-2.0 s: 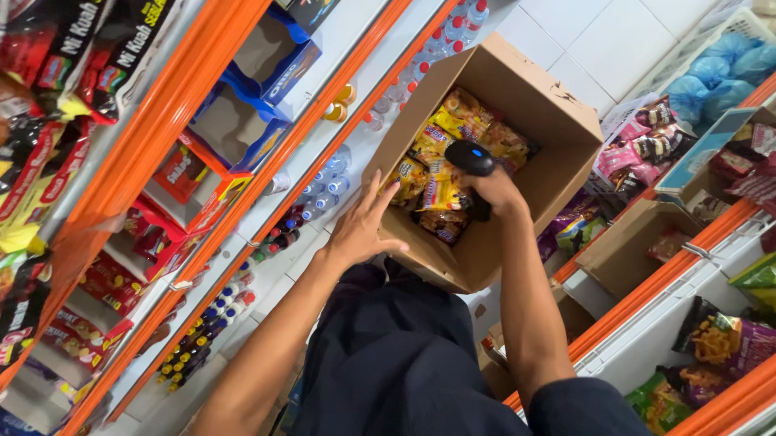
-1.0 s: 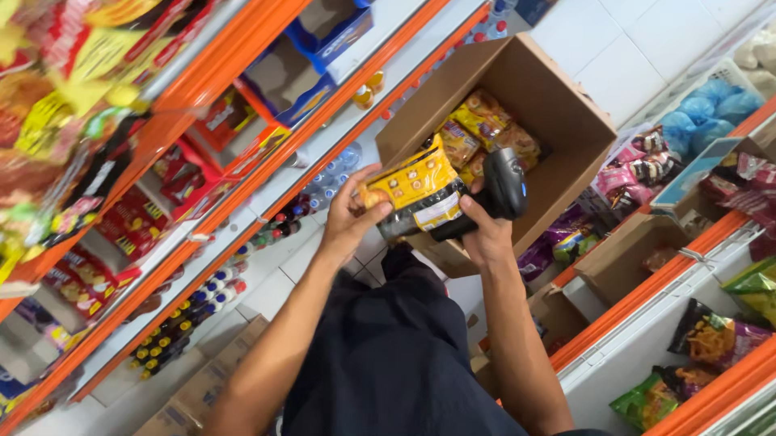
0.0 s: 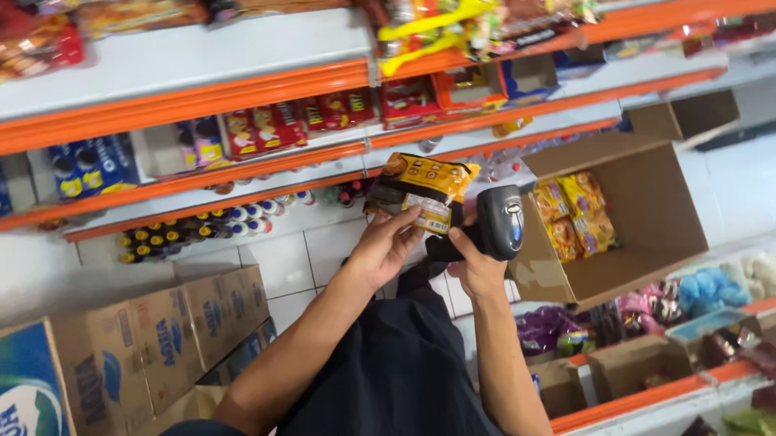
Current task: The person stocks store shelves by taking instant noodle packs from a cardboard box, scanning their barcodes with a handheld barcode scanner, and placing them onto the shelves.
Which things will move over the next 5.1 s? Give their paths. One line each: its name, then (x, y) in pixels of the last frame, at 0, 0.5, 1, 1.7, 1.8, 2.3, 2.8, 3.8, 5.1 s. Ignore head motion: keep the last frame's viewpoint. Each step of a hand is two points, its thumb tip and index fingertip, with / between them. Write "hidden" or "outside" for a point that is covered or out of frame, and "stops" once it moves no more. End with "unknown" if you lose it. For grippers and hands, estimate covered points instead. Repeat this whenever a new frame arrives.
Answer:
black handheld barcode scanner: (491, 226) (438, 201) (386, 223) (373, 210) (377, 194) (338, 116) (271, 46) (186, 2) (562, 267)
yellow and black noodle pack: (420, 191) (347, 177) (287, 170) (278, 206) (280, 205) (227, 161) outside outside hidden
left hand: (413, 209)/(407, 196) (347, 197)/(350, 183) (301, 192)/(295, 181) (294, 227)/(247, 213) (302, 228)/(276, 224) (230, 213)/(191, 189) (104, 45)/outside (87, 21)/outside (510, 273)/(529, 243)
right hand: (449, 235)/(471, 216) (401, 215)/(411, 203) (368, 235)/(370, 240) (343, 233)/(354, 192) (338, 225)/(355, 176) (298, 149)/(315, 88) (224, 78)/(243, 26) (143, 41)/(161, 19) (542, 262)/(542, 258)

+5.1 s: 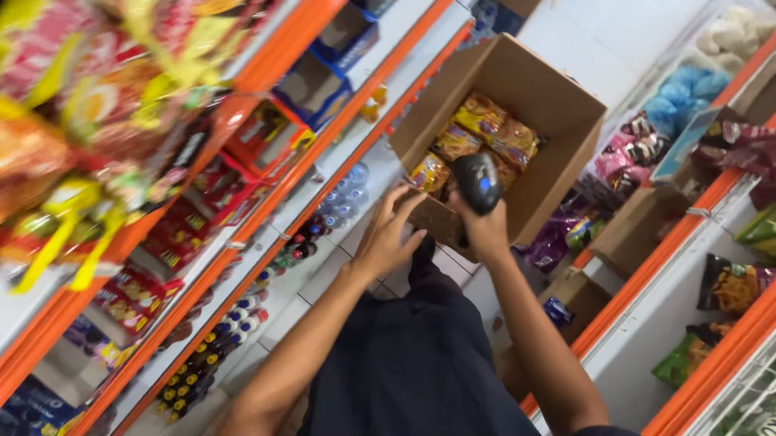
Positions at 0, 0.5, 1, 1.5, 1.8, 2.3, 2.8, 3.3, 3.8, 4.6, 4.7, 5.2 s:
black handheld barcode scanner: (477, 188) (519, 142) (505, 120) (506, 120) (506, 120) (528, 140) (544, 133) (527, 143) (517, 146) (485, 180) (480, 185) (419, 206)
yellow and red noodle pack: (517, 135) (517, 135) (517, 135) (525, 129) (534, 109) (546, 60) (552, 105) (518, 88) (467, 108) (398, 115) (376, 135) (222, 241)
left hand: (422, 232)/(421, 194) (450, 210)/(446, 154) (454, 198)/(443, 142) (456, 198)/(445, 142) (459, 198)/(447, 141) (477, 165)/(486, 124) (491, 156)/(492, 157) (414, 149)/(436, 135) (444, 153)/(433, 139) (417, 139)/(402, 126) (411, 141)/(397, 126) (353, 165)/(337, 150)
right hand: (452, 197)/(454, 190) (501, 148)/(502, 148) (497, 130)/(503, 120) (490, 120)/(495, 116) (495, 123)/(496, 123) (520, 146)/(507, 134) (526, 152)/(525, 132) (498, 149)/(508, 127) (485, 159)/(497, 134) (465, 194)/(464, 184) (459, 199)/(459, 189) (401, 226)/(403, 221)

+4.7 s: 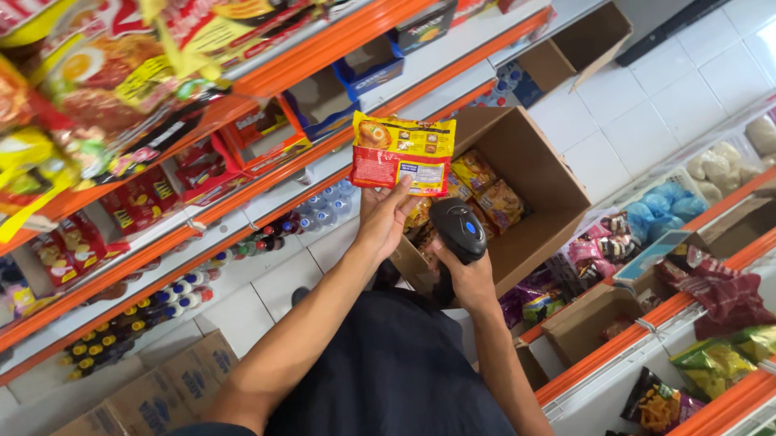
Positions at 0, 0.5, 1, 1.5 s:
black handheld barcode scanner: (457, 236) (397, 238) (324, 259) (297, 245)
yellow and red noodle pack: (403, 155) (337, 160) (255, 189) (203, 233)
left hand: (406, 179)/(397, 161) (347, 183)/(335, 165) (268, 209)/(268, 189) (217, 254)/(220, 227)
right hand: (434, 243)/(437, 235) (375, 253)/(378, 249) (302, 275)/(309, 276) (268, 261)/(274, 256)

